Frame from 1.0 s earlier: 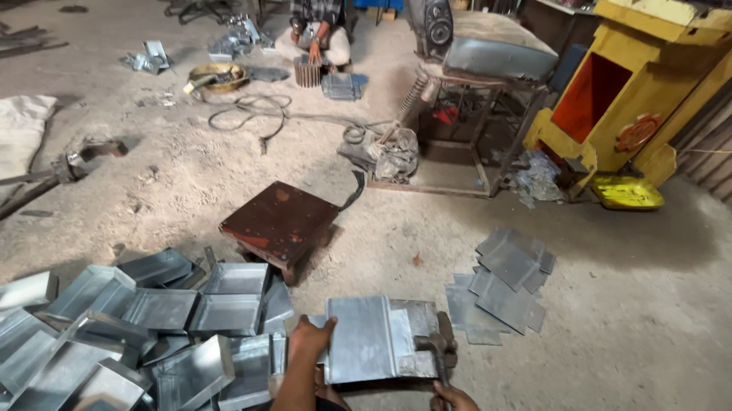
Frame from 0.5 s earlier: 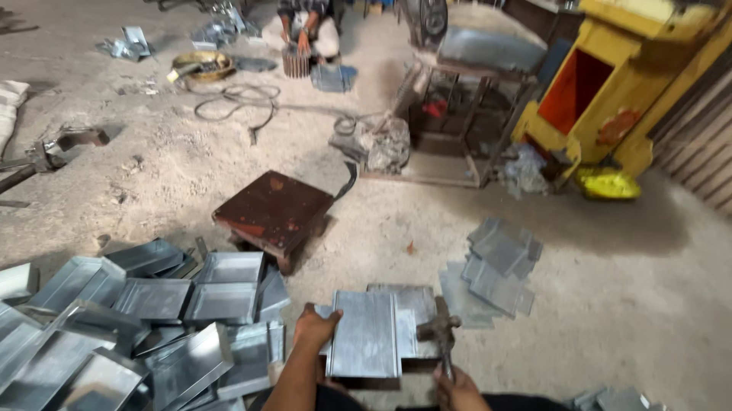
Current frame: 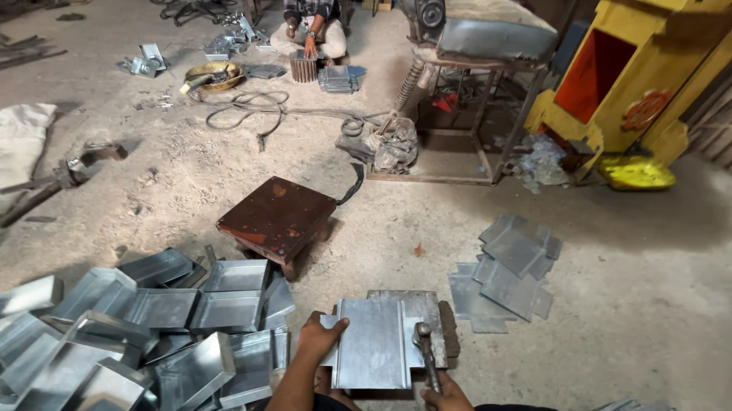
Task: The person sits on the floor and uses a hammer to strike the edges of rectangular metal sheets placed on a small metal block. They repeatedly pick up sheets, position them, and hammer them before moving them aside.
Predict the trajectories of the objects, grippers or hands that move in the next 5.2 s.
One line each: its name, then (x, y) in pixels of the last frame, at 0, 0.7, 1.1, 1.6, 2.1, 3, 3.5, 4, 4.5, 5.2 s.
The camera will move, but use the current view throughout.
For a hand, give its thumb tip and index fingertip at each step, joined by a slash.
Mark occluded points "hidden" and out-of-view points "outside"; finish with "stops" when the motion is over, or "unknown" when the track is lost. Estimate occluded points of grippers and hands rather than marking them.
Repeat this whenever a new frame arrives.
metal hammer: (428, 355) (448, 326) (547, 384) (550, 268) (445, 284) (600, 357) (481, 245) (419, 307) (435, 339) (421, 330)
right hand: (416, 389)/(420, 376) (457, 353)/(450, 369) (493, 363)/(474, 344) (521, 328)/(498, 321) (458, 322)/(450, 331) (518, 364)/(501, 348) (489, 316)/(473, 315) (442, 335)/(443, 342) (449, 356)/(447, 358) (440, 355)/(444, 361)

